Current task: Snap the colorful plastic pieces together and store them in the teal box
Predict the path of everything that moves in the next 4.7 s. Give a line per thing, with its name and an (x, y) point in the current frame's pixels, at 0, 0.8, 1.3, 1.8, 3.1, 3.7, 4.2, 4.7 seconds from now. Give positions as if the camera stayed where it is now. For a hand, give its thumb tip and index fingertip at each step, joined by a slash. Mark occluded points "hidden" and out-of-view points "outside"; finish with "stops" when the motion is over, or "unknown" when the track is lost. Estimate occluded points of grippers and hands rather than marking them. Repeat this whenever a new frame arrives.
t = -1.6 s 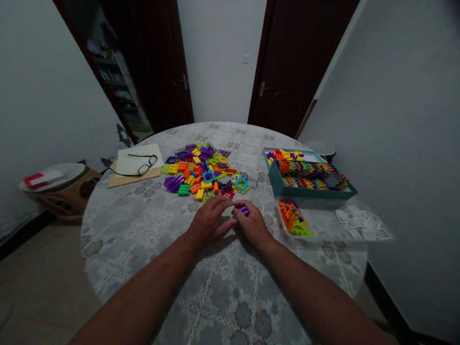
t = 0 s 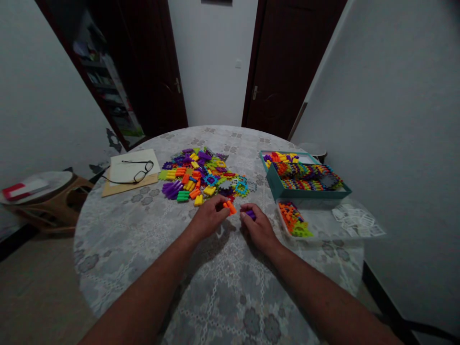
orange double-tube piece: (229, 206) hidden hidden hidden (247, 232) (249, 226) (251, 233) (248, 229)
orange double-tube piece: hidden hidden hidden hidden (210, 200) (218, 200) (245, 225) (248, 212)
yellow double-tube piece: (198, 200) (198, 200) (199, 197) hidden hidden (210, 204) (238, 223) (233, 223)
left hand: (229, 210)/(231, 209) (233, 216)/(233, 212) (203, 199)/(202, 189) (204, 205)/(206, 199) (211, 206)/(211, 199) (217, 205)/(218, 200) (244, 227)/(248, 221) (242, 221)/(243, 209)
right hand: (242, 214)/(241, 210) (242, 212)/(243, 207) (237, 218)/(240, 221) (238, 221)/(239, 223) (240, 217)/(240, 217) (242, 209)/(242, 211) stops

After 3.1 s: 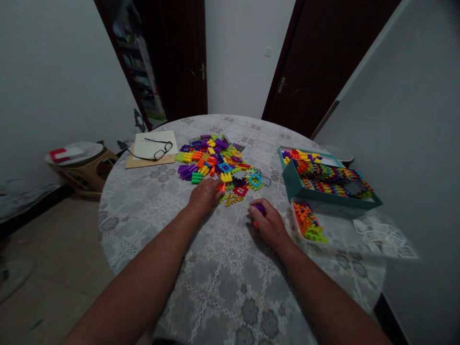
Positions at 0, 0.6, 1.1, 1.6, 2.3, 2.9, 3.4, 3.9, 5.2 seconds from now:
purple double-tube piece: (259, 208) (263, 204) (261, 204) (265, 207) (284, 196) (307, 184) hidden hidden hidden
orange double-tube piece: (256, 224) (258, 219) (259, 226) (257, 222) (247, 222) (301, 184) hidden hidden hidden
orange double-tube piece: (221, 188) (230, 188) (254, 217) (259, 205) (242, 215) (293, 184) hidden hidden hidden
yellow double-tube piece: hidden (222, 190) (247, 214) (242, 213) (236, 208) (286, 180) hidden hidden hidden
gray gear piece: hidden hidden hidden hidden (238, 173) (238, 173) (238, 173) (238, 173) (234, 191)
dark purple gear piece: hidden hidden (238, 181) (238, 181) (238, 181) (238, 181) (238, 181) (238, 181) (235, 197)
left hand: (221, 193)/(223, 186) (229, 193)/(230, 188) (254, 219)/(258, 214) (252, 213)/(254, 201) (234, 186)/(243, 188) (227, 191)/(229, 178) (220, 191)/(223, 181) (221, 191)/(224, 183) (223, 191)/(223, 189)
right hand: (251, 208)/(250, 209) (254, 201)/(253, 203) (252, 200)/(251, 203) (250, 204)/(253, 202) (235, 220)/(234, 207) (283, 188)/(282, 180) (325, 137)/(330, 138) (320, 137)/(325, 138) (240, 203)/(236, 184)

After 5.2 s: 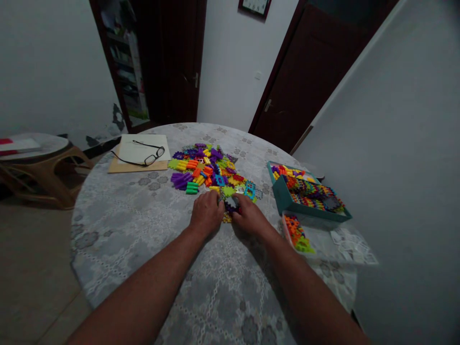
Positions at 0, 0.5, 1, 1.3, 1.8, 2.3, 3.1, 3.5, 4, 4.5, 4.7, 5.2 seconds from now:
gray gear piece: (230, 202) (228, 209) (226, 217) hidden hidden hidden (220, 218) hidden hidden hidden (227, 205) (223, 211)
dark purple gear piece: (231, 209) (226, 224) (226, 224) hidden hidden hidden hidden hidden (227, 227) (235, 214) (236, 215) (232, 211)
left hand: (219, 202)/(220, 200) (218, 202)/(221, 199) (221, 206)/(225, 200) (220, 206)/(224, 203) (219, 207)/(224, 204) (219, 206)/(224, 204) (211, 195)/(215, 197) (230, 208)/(229, 206) (210, 191)/(207, 189) (220, 196)/(215, 192) (226, 203)/(219, 198) (224, 206)/(219, 202)
right hand: (236, 214)/(232, 196) (241, 219)/(237, 209) (234, 225)/(229, 215) (229, 227)/(223, 217) (228, 228)/(222, 221) (226, 228)/(221, 221) (229, 224)/(222, 218) (237, 213)/(231, 211) (229, 233)/(220, 223) (242, 211)/(236, 211) (242, 210)/(237, 212) (239, 214)/(235, 207)

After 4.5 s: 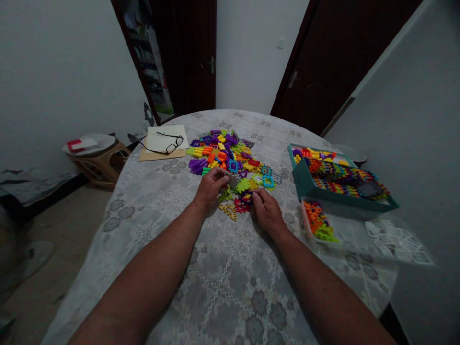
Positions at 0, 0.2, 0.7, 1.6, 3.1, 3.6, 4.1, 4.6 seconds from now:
gray gear piece: hidden (238, 188) (234, 193) (220, 203) (231, 206) stops
dark purple gear piece: (247, 197) (248, 198) (244, 194) (219, 201) (231, 204) (234, 206) (234, 206) hidden
red gear piece: (241, 205) (241, 205) (241, 205) (241, 206) (232, 202) stops
yellow flat toothed piece: hidden hidden hidden hidden (250, 194) (248, 193) (242, 196) (234, 200)
left hand: (231, 179)/(226, 176) (236, 185)/(231, 181) (234, 188)/(230, 184) (216, 205)/(218, 203) (228, 209)/(232, 206) (230, 210)/(232, 208) (229, 210)/(235, 206) (226, 206)/(233, 198)
right hand: (254, 194)/(249, 195) (253, 193)/(249, 195) (251, 197)/(248, 190) (247, 207)/(240, 197) (249, 197)/(241, 190) (247, 195)/(242, 188) (248, 199)/(247, 202) (243, 205)/(240, 203)

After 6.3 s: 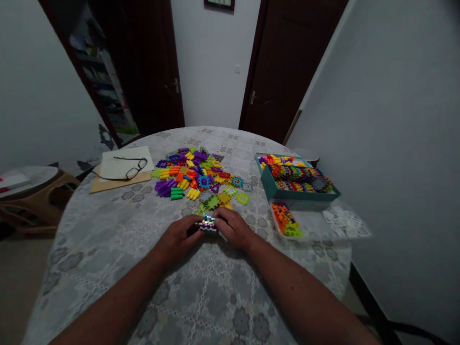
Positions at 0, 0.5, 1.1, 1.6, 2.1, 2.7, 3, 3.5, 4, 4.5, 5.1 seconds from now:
gray gear piece: (208, 229) (204, 224) (207, 228) (206, 230) (209, 233) (210, 233) (208, 228) (215, 225) (220, 221) (219, 220) (217, 219)
red gear piece: (208, 226) (205, 221) (207, 225) (206, 227) (209, 230) (210, 229) (209, 225) (215, 222) (220, 218) (218, 218) hidden
light blue gear ring: (208, 219) (207, 214) (207, 221) (206, 223) (210, 223) (210, 225) (209, 221) (215, 219) (219, 215) (217, 214) hidden
lime green square frame piece: (242, 197) (242, 197) (242, 197) (242, 197) (240, 200) (210, 220) (209, 217) (214, 216) (218, 214) stops
left hand: (203, 230)/(206, 224) (204, 227)/(201, 219) (203, 231)/(204, 224) (201, 232)/(206, 222) (205, 233)/(208, 223) (204, 236)/(210, 224) (202, 233)/(207, 213) (203, 236)/(210, 218) (205, 235)/(207, 230) (205, 229)/(208, 215) (206, 232)/(212, 214)
right hand: (215, 222)/(215, 226) (214, 217)/(214, 222) (215, 219)/(213, 226) (207, 234)/(203, 221) (240, 205)/(243, 202) (216, 219)/(216, 231) (211, 228)/(208, 221) (218, 229)/(215, 216) (221, 226)/(218, 215) (221, 226)/(216, 213) (216, 223)/(215, 212)

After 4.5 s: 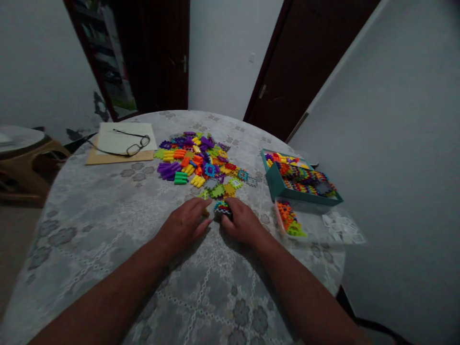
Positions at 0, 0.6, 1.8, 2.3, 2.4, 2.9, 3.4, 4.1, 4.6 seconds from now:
left hand: (209, 219)/(213, 204) (209, 222)/(217, 204) (210, 223)/(214, 218) (211, 225)/(218, 222) (211, 225)/(219, 222) (211, 224)/(215, 219) (213, 223)/(213, 218) (211, 224)/(212, 212) (200, 212)/(197, 199)
right hand: (225, 217)/(221, 204) (220, 214)/(220, 203) (319, 184)/(324, 183) (317, 183)/(326, 181) (315, 183)/(326, 182) (338, 177)/(340, 174) (244, 238)/(237, 222) (238, 237)/(230, 224) (240, 234)/(236, 230)

